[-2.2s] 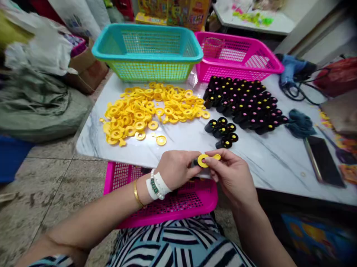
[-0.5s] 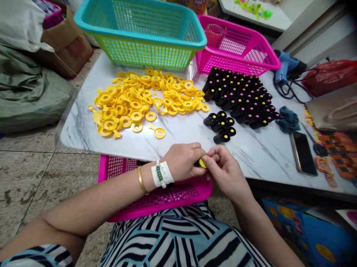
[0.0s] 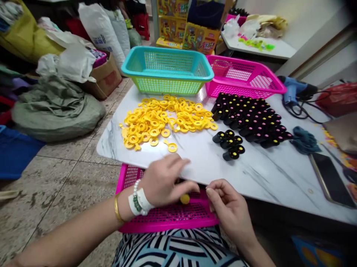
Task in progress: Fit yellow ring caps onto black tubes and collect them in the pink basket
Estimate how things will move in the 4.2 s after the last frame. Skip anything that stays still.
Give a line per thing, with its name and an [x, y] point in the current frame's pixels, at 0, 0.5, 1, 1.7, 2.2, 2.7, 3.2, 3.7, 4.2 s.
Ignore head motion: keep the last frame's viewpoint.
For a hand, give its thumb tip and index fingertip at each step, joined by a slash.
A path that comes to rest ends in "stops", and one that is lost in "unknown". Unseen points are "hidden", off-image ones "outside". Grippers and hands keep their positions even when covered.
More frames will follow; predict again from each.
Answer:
yellow ring cap: [172, 148] [200, 149] [212, 164] [242, 172] [212, 165] stops
black tube: [231, 154] [231, 154] [231, 154] [231, 155] [205, 165] [205, 167] stops
left hand: [194, 187]/[188, 163] [216, 169]/[217, 173] [214, 169]/[208, 166] [230, 162]/[227, 154] [207, 171]/[207, 166] [207, 173]/[206, 168] [216, 168]/[215, 174] [210, 159]/[214, 154] [217, 174]/[212, 164]
right hand: [207, 190]/[207, 195] [224, 176]/[222, 166] [225, 177]/[223, 165] [251, 177]/[246, 173] [214, 163]/[215, 162] [214, 162]/[214, 162] [214, 162]/[217, 165] [220, 163]/[217, 162] [223, 162]/[220, 164]

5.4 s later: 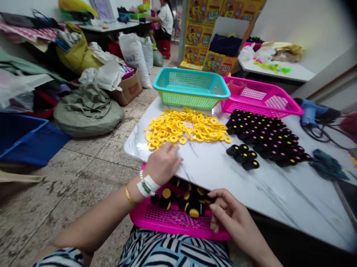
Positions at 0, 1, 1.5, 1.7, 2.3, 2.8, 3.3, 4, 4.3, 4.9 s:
yellow ring cap: hidden [234, 182] [234, 169] [233, 170] [236, 172] [236, 173] [231, 180] hidden hidden hidden
black tube: [250, 164] [250, 164] [226, 169] [225, 171] [229, 174] [229, 175] [229, 185] hidden hidden hidden
yellow ring cap: hidden [149, 156] [149, 156] [149, 156] [149, 156] [149, 156] [149, 156] [216, 178] [243, 184] [245, 171]
black tube: [233, 151] [233, 151] [233, 151] [233, 151] [233, 151] [233, 151] [233, 151] [233, 151] [233, 151] [225, 154]
left hand: [181, 162]/[179, 153] [230, 189]/[234, 187] [225, 170]/[236, 159] [230, 174]/[235, 169] [237, 168]/[232, 172] [237, 182]/[236, 173] [227, 191]/[226, 170] [210, 174]/[221, 172] [239, 182]/[252, 179] [224, 159]/[225, 154]
right hand: [211, 204]/[208, 200] [250, 180]/[245, 175] [239, 168]/[242, 174] [237, 166]/[243, 171] [237, 165]/[243, 169] [247, 166]/[244, 172] [230, 178]/[230, 174] [226, 178]/[219, 177] [249, 179]/[247, 183] [248, 176]/[244, 171]

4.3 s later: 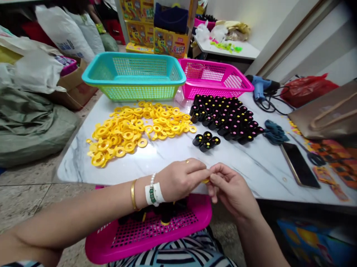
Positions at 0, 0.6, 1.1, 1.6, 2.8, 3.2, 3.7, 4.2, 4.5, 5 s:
yellow ring cap: [206, 180] [210, 163] [184, 170] [182, 170] [182, 168] [170, 222] hidden hidden hidden hidden
black tube: [198, 140] [190, 149] [177, 169] [177, 173] [176, 171] [161, 226] hidden hidden hidden hidden
yellow ring cap: hidden hidden hidden hidden hidden hidden hidden [197, 163] [217, 158] [211, 167]
black tube: [205, 146] [205, 146] [205, 146] [205, 146] [205, 146] [205, 146] [205, 146] [205, 146] [205, 146] [196, 169]
left hand: [202, 180]/[214, 173] [190, 155]/[190, 148] [183, 175]/[184, 164] [184, 176]/[181, 170] [185, 175]/[185, 170] [172, 240]/[172, 197] [128, 173]/[128, 170] [200, 161]/[193, 163] [210, 156]/[201, 147] [198, 175]/[196, 165]
right hand: [211, 174]/[211, 177] [213, 167]/[210, 162] [188, 172]/[188, 161] [183, 168]/[189, 166] [176, 165]/[183, 163] [176, 218]/[176, 206] [183, 189]/[180, 190] [204, 167]/[201, 164] [219, 161]/[219, 159] [213, 168]/[210, 162]

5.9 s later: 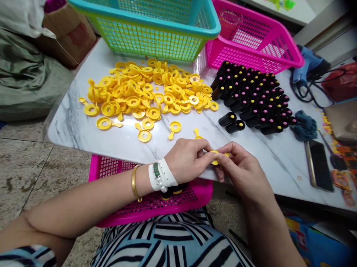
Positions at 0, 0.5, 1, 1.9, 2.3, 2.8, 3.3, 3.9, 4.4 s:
yellow ring cap: [199, 138] [199, 138] [199, 138] [227, 158] [224, 163] [207, 152] [208, 152] [209, 154] [203, 174]
black tube: [228, 119] [228, 119] [228, 119] [228, 115] [204, 149] [199, 149] [202, 153] [202, 156] [197, 173]
left hand: [218, 154]/[213, 156] [214, 164]/[213, 151] [208, 165]/[208, 158] [223, 120]/[230, 111] [201, 157]/[205, 147] [204, 157]/[206, 148] [211, 150]/[206, 154] [211, 162]/[209, 161] [199, 178]/[210, 166]
right hand: [215, 152]/[216, 154] [231, 154]/[225, 151] [208, 155]/[205, 148] [226, 155]/[225, 158] [221, 159]/[221, 157] [209, 141]/[215, 148] [211, 141]/[218, 148] [218, 145]/[215, 149] [203, 174]/[207, 166]

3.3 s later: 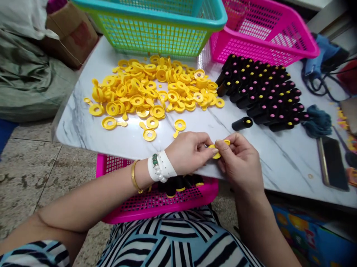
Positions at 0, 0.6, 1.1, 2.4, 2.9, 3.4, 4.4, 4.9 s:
yellow ring cap: [215, 151] [215, 153] [210, 173] hidden hidden hidden hidden hidden
black tube: [208, 152] [207, 156] [203, 175] hidden hidden hidden hidden hidden
yellow ring cap: hidden hidden hidden [241, 143] [223, 146] [226, 148] [224, 147] [219, 149]
black tube: [242, 123] [242, 123] [242, 123] [224, 139] [215, 146] [217, 146] [218, 149] [214, 150]
left hand: [218, 150]/[212, 154] [217, 161]/[215, 160] [205, 178]/[216, 165] [228, 146]/[230, 138] [220, 154]/[220, 149] [222, 155]/[216, 149] [225, 157]/[222, 146] [226, 160]/[222, 154]
right hand: [217, 140]/[224, 147] [224, 145]/[221, 148] [209, 173]/[213, 165] [260, 140]/[259, 142] [229, 139]/[232, 144] [232, 140]/[234, 144] [239, 140]/[231, 142] [226, 145]/[222, 142]

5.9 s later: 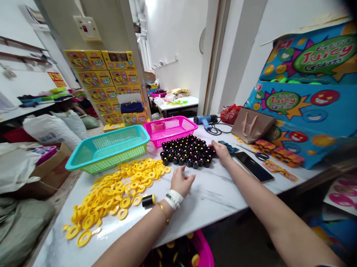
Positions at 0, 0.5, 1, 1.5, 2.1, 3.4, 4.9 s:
yellow ring cap: [153, 199] [153, 199] [153, 199] [153, 199] [153, 199] hidden outside
black tube: [147, 201] [147, 201] [147, 201] [147, 201] [147, 201] [147, 201] outside
bunch of black tubes: [200, 158] [200, 163] [200, 164] [200, 164] [200, 165] [179, 182] [172, 192]
left hand: [193, 175]/[187, 167] [202, 173]/[188, 160] [207, 175]/[192, 158] [207, 175]/[194, 158] [206, 174]/[193, 161] [183, 192]/[171, 172] outside/[147, 265]
right hand: [211, 141]/[209, 144] [207, 149]/[206, 154] [203, 153]/[202, 156] [201, 155]/[199, 156] [201, 156]/[199, 157] [178, 171]/[176, 170] outside/[155, 266]

